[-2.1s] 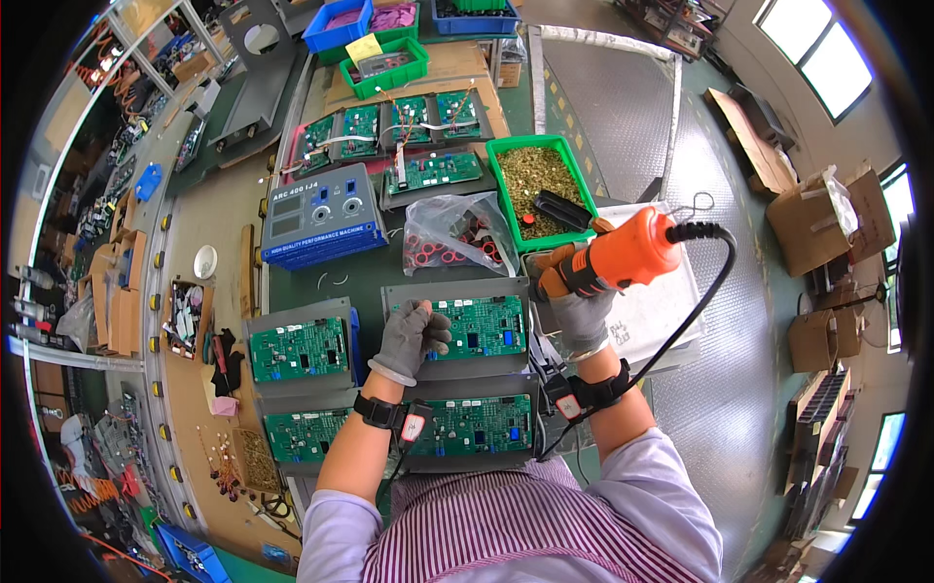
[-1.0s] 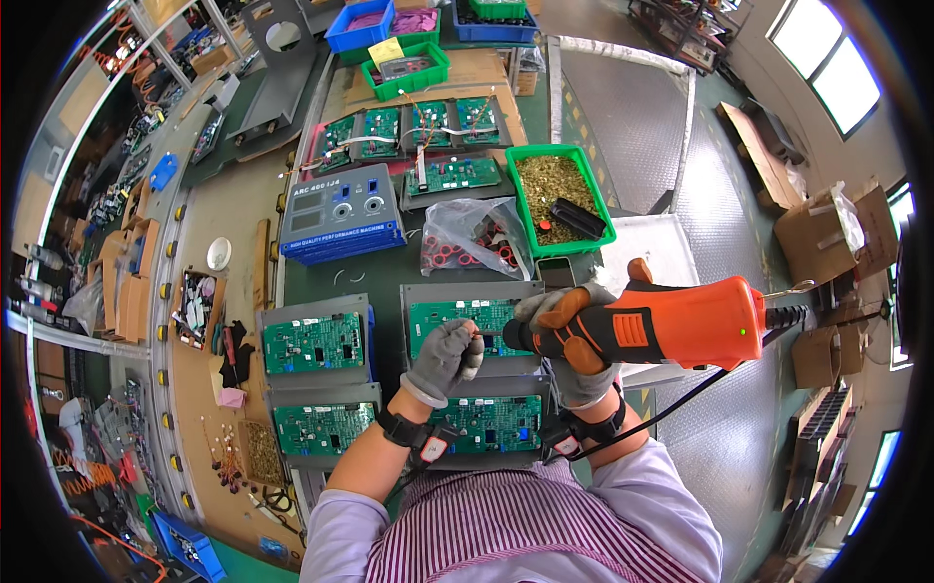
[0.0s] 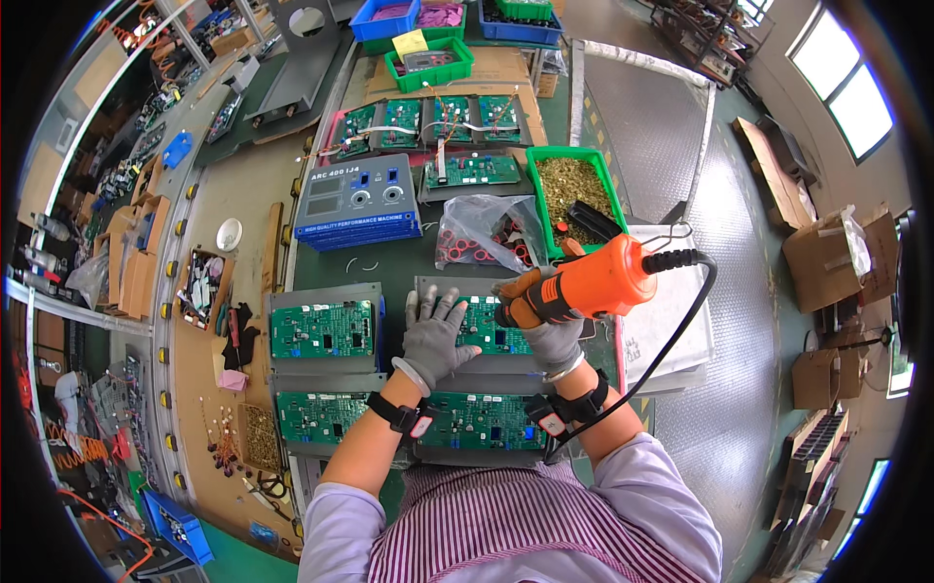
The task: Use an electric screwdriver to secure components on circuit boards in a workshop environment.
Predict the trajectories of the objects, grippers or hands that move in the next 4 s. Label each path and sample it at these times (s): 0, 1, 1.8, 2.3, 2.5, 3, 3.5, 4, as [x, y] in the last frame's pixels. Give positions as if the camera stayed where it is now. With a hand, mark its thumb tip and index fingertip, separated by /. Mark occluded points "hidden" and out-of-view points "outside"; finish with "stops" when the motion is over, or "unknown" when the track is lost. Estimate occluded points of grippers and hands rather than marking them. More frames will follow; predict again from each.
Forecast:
orange and black electric screwdriver: [581, 287] [663, 385] outside outside outside [511, 575] [537, 498] [536, 477]
left hand: [476, 349]/[460, 303] [439, 345]/[418, 310] [273, 403]/[267, 393] [263, 408]/[263, 400] [261, 406]/[263, 402] [311, 409]/[322, 407] [381, 397]/[397, 416] [388, 395]/[403, 402]
right hand: [509, 304]/[521, 291] [585, 397]/[578, 353] outside/[531, 546] outside/[506, 567] outside/[481, 556] [441, 563]/[442, 489] [450, 511]/[446, 454] [455, 492]/[447, 437]

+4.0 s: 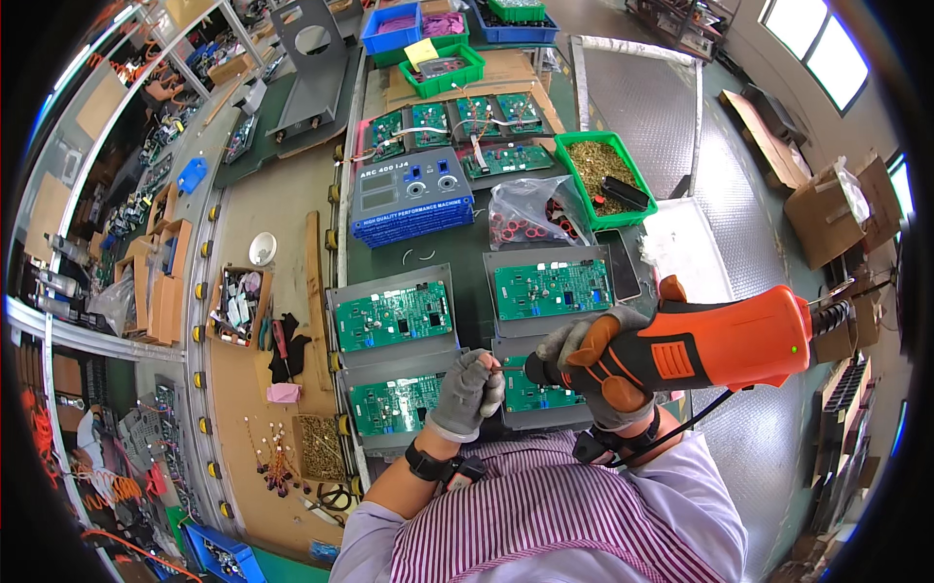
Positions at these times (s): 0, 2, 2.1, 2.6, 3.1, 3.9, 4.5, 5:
orange and black electric screwdriver: [674, 351] [567, 281] [554, 275] [536, 264] [541, 262] [554, 273] [565, 272] [567, 269]
left hand: [484, 359]/[494, 368] [472, 359]/[479, 362] [475, 358]/[481, 359] [475, 354]/[480, 356] [494, 327]/[487, 321] [497, 328]/[495, 332] stops
right hand: [612, 390]/[589, 346] [506, 310]/[509, 295] [499, 311]/[500, 294] [487, 303]/[489, 287] [499, 304]/[493, 290] [504, 308]/[498, 283] [501, 316]/[493, 284] [505, 307]/[498, 288]

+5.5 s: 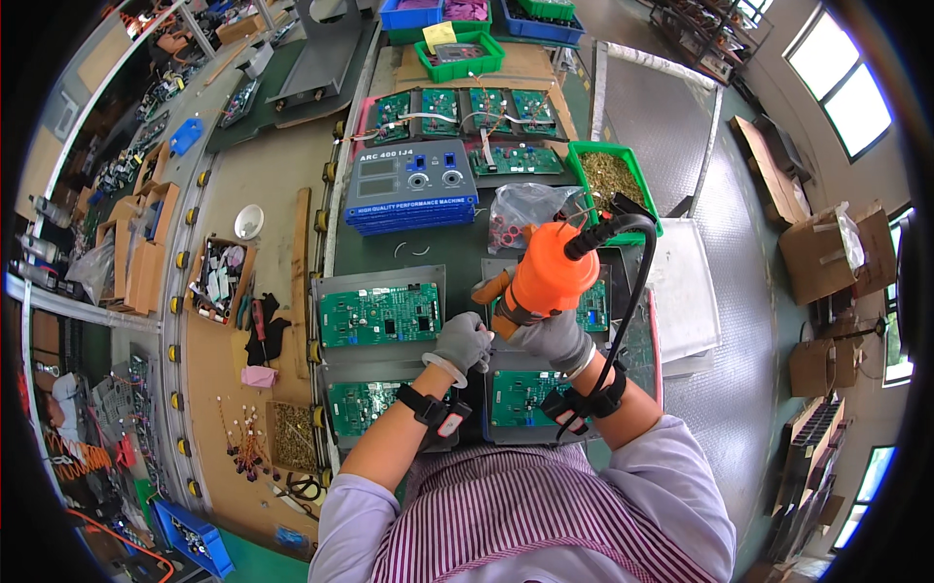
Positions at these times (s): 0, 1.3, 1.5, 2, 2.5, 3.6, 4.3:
orange and black electric screwdriver: [544, 280] [557, 299] [576, 301] [586, 239] [563, 228] [533, 198] [549, 212]
right hand: [498, 316]/[494, 299] [490, 329]/[489, 306] [503, 326]/[506, 306] [513, 255]/[519, 241] [502, 250]/[504, 240] [482, 241]/[493, 211] [495, 251]/[495, 239]

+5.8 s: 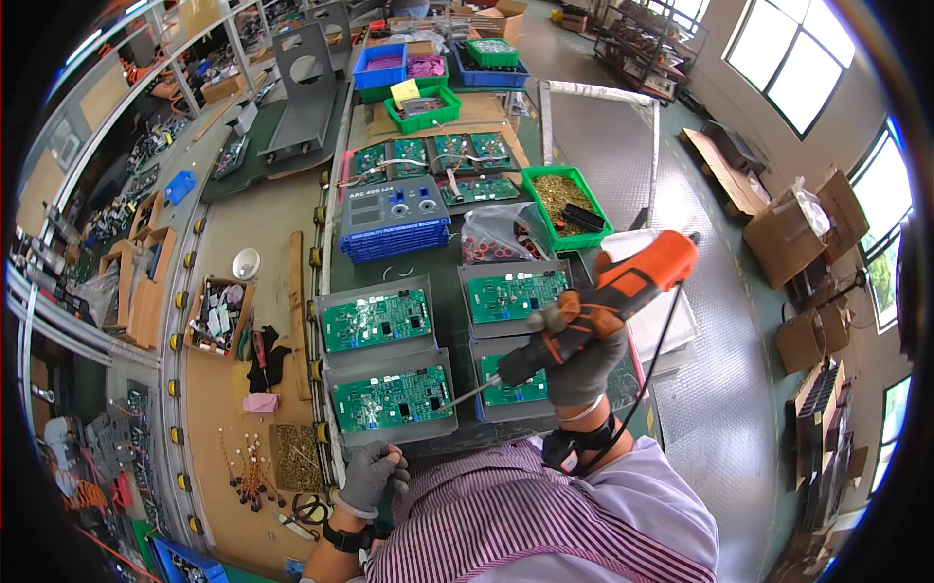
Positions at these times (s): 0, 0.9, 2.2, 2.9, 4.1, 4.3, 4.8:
orange and black electric screwdriver: [601, 308] [645, 313] [604, 240] [548, 225] [498, 194] [496, 187] [509, 191]
left hand: [397, 458]/[401, 459] [460, 363]/[466, 370] [480, 309]/[468, 300] [480, 318]/[463, 318] [486, 311]/[466, 323] [485, 310]/[464, 322] [479, 306]/[454, 298]
right hand: [610, 320]/[571, 308] [630, 348]/[603, 314] [559, 254]/[553, 236] [492, 241]/[493, 229] [457, 230]/[464, 210] [457, 228]/[465, 206] [464, 231]/[468, 216]

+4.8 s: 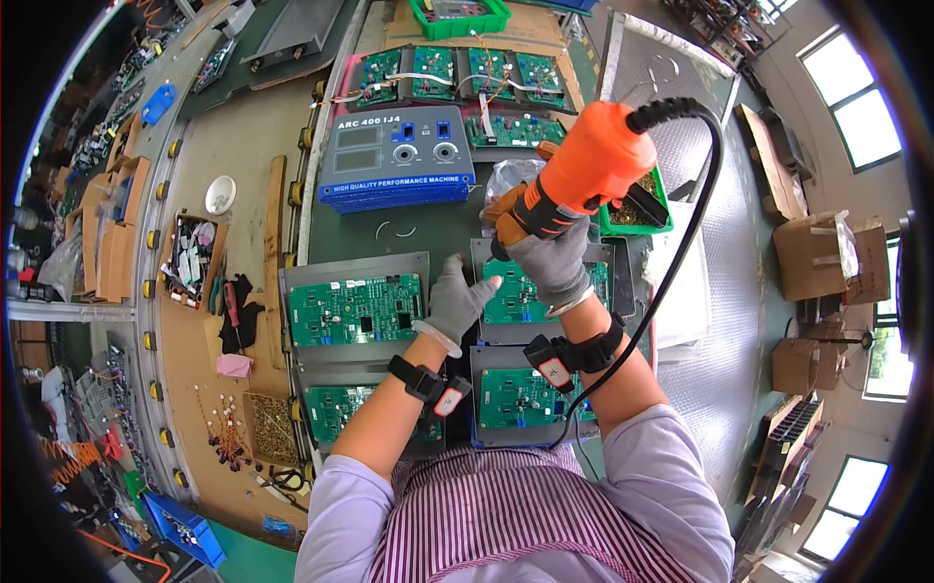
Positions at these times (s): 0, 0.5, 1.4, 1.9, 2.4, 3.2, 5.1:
orange and black electric screwdriver: [574, 178] [564, 206] [549, 205] [575, 206] [675, 302] [664, 527] [706, 384]
left hand: [492, 291]/[462, 271] [499, 296]/[475, 245] [504, 281]/[479, 246] [502, 290]/[478, 246] [509, 282]/[469, 233] [279, 431]/[274, 421] [488, 366]/[493, 367]
right hand: [492, 225]/[502, 202] [490, 249]/[492, 224] [482, 254]/[477, 233] [489, 251]/[491, 225] [547, 307]/[551, 272] [613, 538]/[596, 499] [658, 408]/[637, 366]

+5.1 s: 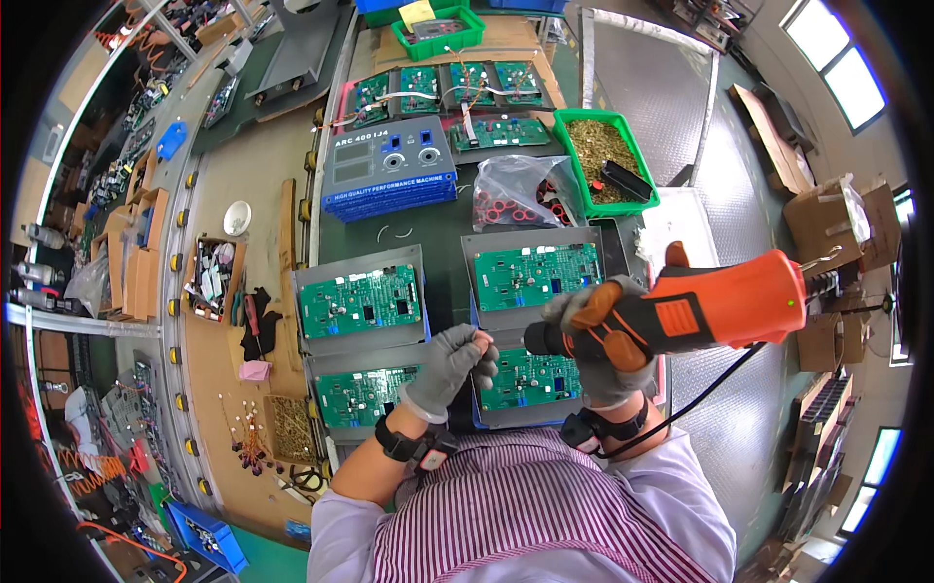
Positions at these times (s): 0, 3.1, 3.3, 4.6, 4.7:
orange and black electric screwdriver: [674, 315] [631, 347] [627, 341] [692, 437] [692, 437]
left hand: [481, 337]/[486, 339] [516, 465]/[512, 456] [517, 464]/[512, 457] [469, 505]/[465, 496] [471, 504]/[465, 495]
right hand: [623, 341]/[601, 304] [651, 330]/[646, 309] [630, 339]/[646, 306] [585, 347]/[573, 326] [616, 330]/[607, 312]

